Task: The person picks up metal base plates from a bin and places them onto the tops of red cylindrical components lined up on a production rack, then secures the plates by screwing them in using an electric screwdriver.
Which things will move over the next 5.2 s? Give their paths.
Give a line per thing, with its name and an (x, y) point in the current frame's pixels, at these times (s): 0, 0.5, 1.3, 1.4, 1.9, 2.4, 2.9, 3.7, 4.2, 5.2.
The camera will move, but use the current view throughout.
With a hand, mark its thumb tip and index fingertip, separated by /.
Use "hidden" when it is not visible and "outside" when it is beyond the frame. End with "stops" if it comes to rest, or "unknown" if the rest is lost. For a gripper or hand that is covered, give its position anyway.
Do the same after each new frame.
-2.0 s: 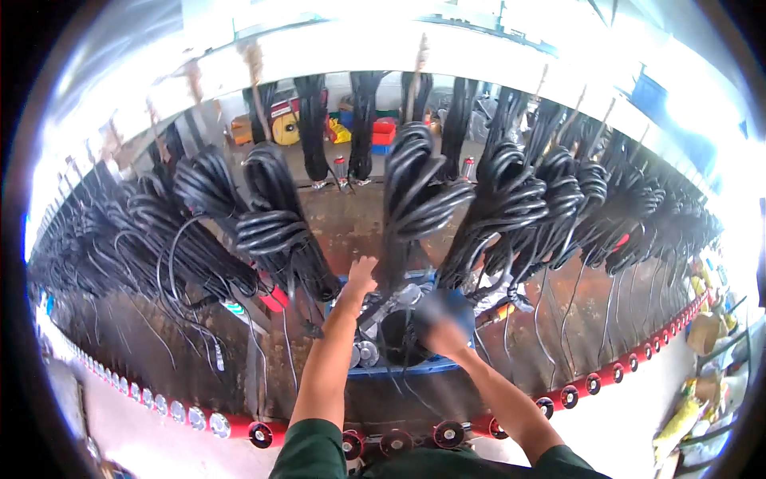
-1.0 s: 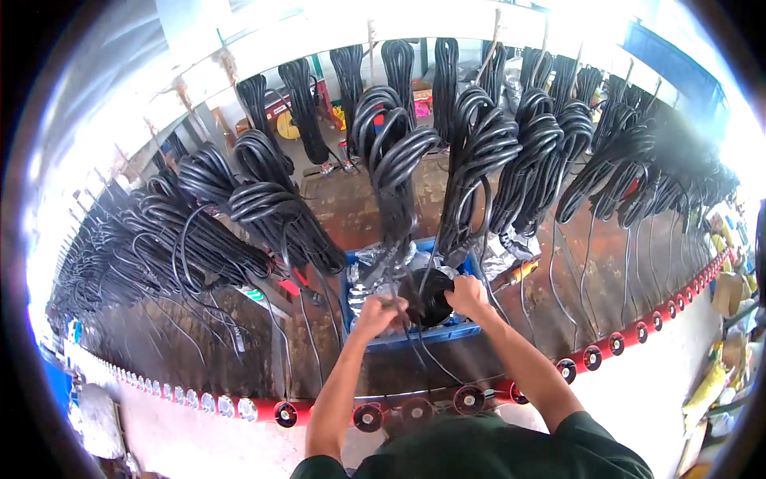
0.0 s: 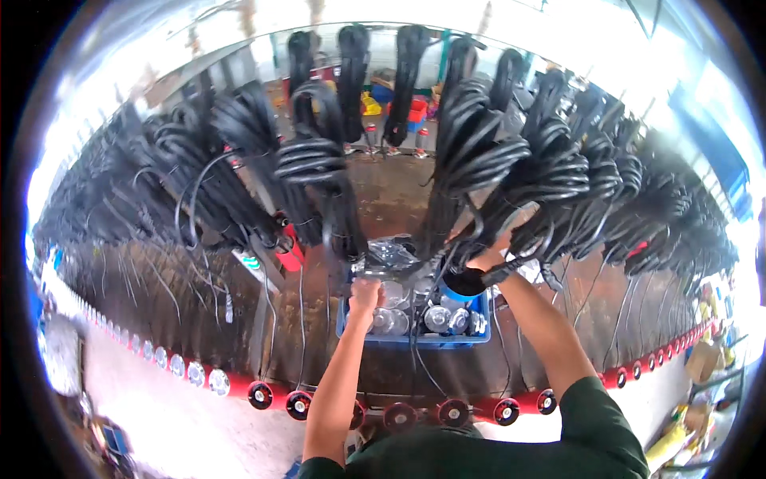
round silver metal base plate: hidden hidden hidden hidden (382, 317) (370, 346) (368, 346) (427, 371) (435, 372) (402, 365)
left hand: (375, 281)/(378, 287) (384, 317)/(381, 314) (391, 320)/(382, 314) (393, 320)/(383, 315) (379, 320)/(370, 319) (355, 344)/(360, 346) (354, 342)/(358, 344) (406, 370)/(422, 342) (433, 393)/(436, 345) (409, 391)/(383, 342)
right hand: (459, 254)/(460, 243) (470, 256)/(475, 245) (469, 277)/(473, 272) (471, 276)/(476, 272) (474, 273)/(481, 273) (485, 263)/(488, 261) (494, 263)/(488, 271) (443, 357)/(448, 354) (452, 358)/(458, 354) (420, 381)/(416, 381)

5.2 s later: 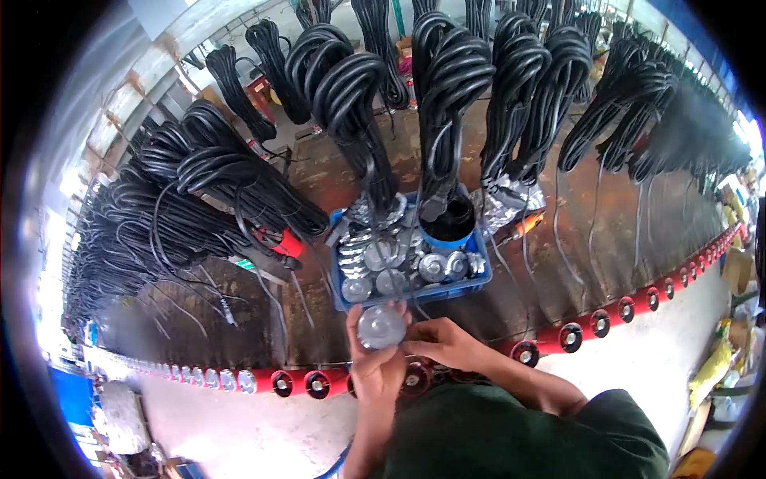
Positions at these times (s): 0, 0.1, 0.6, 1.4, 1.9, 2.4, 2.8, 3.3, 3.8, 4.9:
round silver metal base plate: (381, 327) (372, 337) (393, 423) (312, 410) (273, 410) (282, 412) (259, 408) (248, 407) (251, 418) (262, 419)
small metal ring: hidden hidden hidden hidden hidden hidden hidden (324, 383) (325, 365) (286, 383)
left hand: (394, 353)/(356, 307) (384, 358)/(350, 317) (396, 429)/(382, 403) (313, 411)/(311, 392) (268, 410)/(270, 393) (273, 412)/(273, 396) (250, 407)/(251, 392) (239, 405)/(241, 392) (244, 418)/(246, 406) (253, 418)/(254, 406)
right hand: (408, 339)/(408, 339) (424, 298)/(423, 295) (435, 226)/(428, 223) (465, 211)/(466, 209) (448, 224)/(450, 218) (460, 215)/(461, 215) (413, 316)/(416, 318) (331, 389)/(321, 375) (318, 372)/(313, 359) (293, 388)/(281, 377)

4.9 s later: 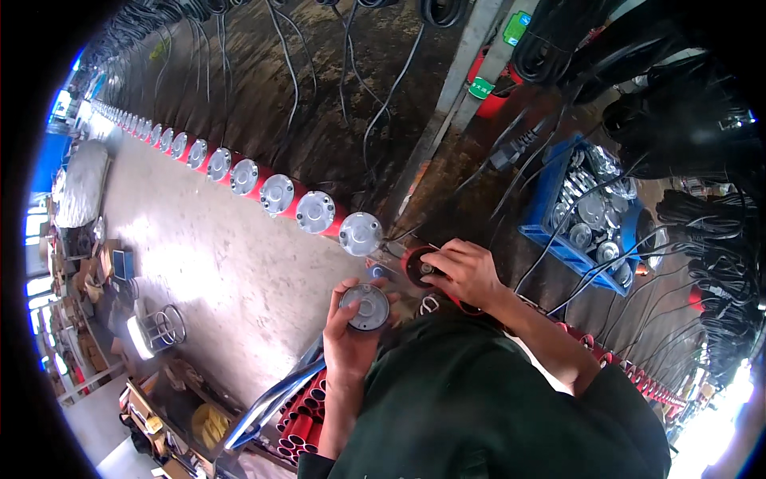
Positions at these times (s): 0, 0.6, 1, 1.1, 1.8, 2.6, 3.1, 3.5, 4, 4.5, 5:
round silver metal base plate: (365, 308) (373, 304) (405, 303) (410, 303) (426, 272) (429, 271) (428, 271) (429, 273) (431, 271) (424, 267) (435, 272)
left hand: (352, 302)/(354, 279) (358, 298)/(364, 276) (391, 296)/(397, 279) (404, 304)/(400, 284) (435, 300)/(399, 242) (437, 297)/(405, 245) (433, 295)/(413, 250) (431, 295)/(425, 265) (430, 294)/(428, 270) (433, 290)/(420, 247) (458, 347)/(475, 333)
right hand: (429, 278)/(428, 259) (429, 285)/(427, 252) (420, 328)/(419, 304) (426, 323)/(429, 301) (445, 275)/(448, 264) (456, 269)/(455, 256) (454, 282)/(450, 262) (451, 281)/(450, 261) (455, 275)/(452, 261) (510, 271)/(512, 261) (491, 403)/(475, 401)

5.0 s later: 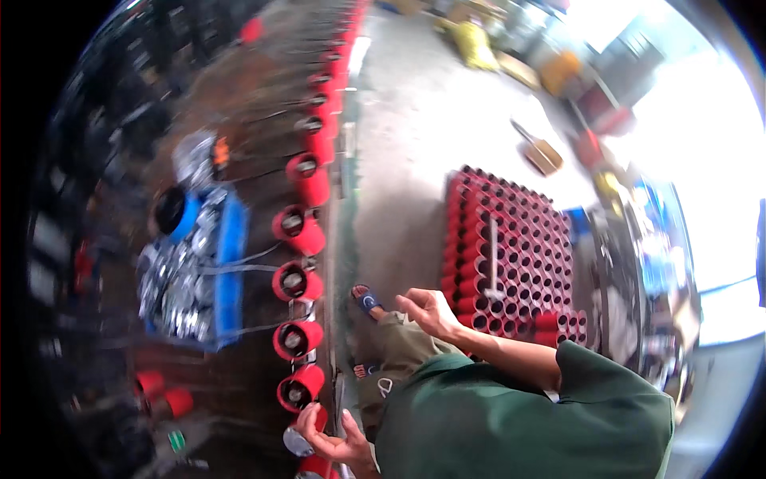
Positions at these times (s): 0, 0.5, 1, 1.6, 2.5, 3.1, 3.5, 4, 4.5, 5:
long-handled hammer: (494, 260) (494, 260) (495, 254) (477, 211) (306, 441) (304, 455) (305, 457) (302, 453) (300, 455) (309, 447)
left hand: (337, 413)/(316, 411) (415, 352)/(409, 345) (425, 337)/(418, 330) (377, 389)/(371, 392) (312, 402)/(286, 437) (310, 401)/(287, 432) (313, 401)/(288, 434) (311, 401)/(287, 434) (311, 400)/(286, 432) (305, 401)/(285, 432)
right hand: (398, 301)/(406, 313) (477, 304)/(479, 305) (492, 268)/(488, 273) (463, 187)/(458, 189) (320, 396)/(319, 384) (316, 409)/(311, 394) (321, 408)/(315, 394) (320, 404)/(313, 392) (317, 411)/(309, 398) (319, 405)/(307, 393)

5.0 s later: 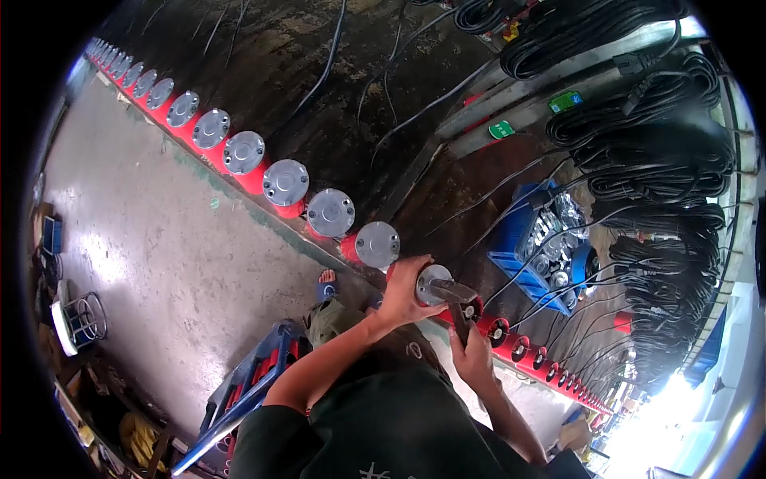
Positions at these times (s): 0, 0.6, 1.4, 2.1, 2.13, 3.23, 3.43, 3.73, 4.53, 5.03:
round silver metal base plate: (433, 285) (434, 282) (433, 288) (420, 280) (417, 277) (401, 276) (395, 277) (385, 270) (433, 284) (432, 284)
long-handled hammer: (460, 322) (462, 317) (464, 326) (554, 351) (554, 350) (548, 324) (545, 329) (553, 300) (561, 307) (561, 307)
green-handled pliers: hidden hidden hidden hidden hidden hidden hidden hidden (569, 243) (598, 316)
left hand: (444, 303)/(430, 258) (444, 302)/(431, 259) (443, 302)/(435, 264) (427, 294)/(414, 259) (425, 290)/(412, 258) (404, 297)/(402, 251) (400, 298)/(393, 252) (389, 292)/(386, 246) (434, 297)/(437, 265) (535, 349)/(547, 329)
right hand: (456, 332)/(465, 324) (453, 326)/(461, 319) (458, 334)/(466, 326) (543, 336)/(551, 333) (546, 338)/(554, 335) (539, 324)/(538, 319) (537, 329)/(538, 327) (537, 317)/(539, 314) (572, 231)/(572, 232) (601, 309)/(594, 316)

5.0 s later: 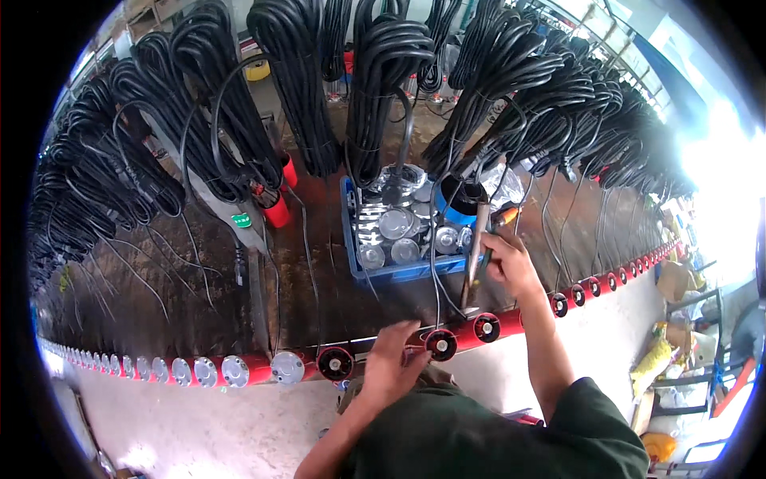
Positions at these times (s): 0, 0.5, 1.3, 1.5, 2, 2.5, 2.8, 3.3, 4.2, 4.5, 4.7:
green-handled pliers: (491, 245) (397, 371) (330, 342) (324, 339) (344, 356) (341, 354) (337, 334) (309, 371) (292, 342) (286, 344) (294, 359)
left hand: (425, 349)/(416, 324) (412, 372)/(409, 363) (321, 366)/(285, 348) (322, 367)/(288, 349) (323, 367)/(291, 349) stops
right hand: (486, 236)/(488, 250) (391, 346)/(376, 356) (349, 327)/(322, 323) (334, 321)/(313, 320) (352, 353)/(346, 339) (352, 371)/(355, 354) (361, 343)/(346, 335) (312, 389)/(317, 383) (269, 352)/(285, 353) (261, 353)/(283, 358) (276, 369)/(292, 369)

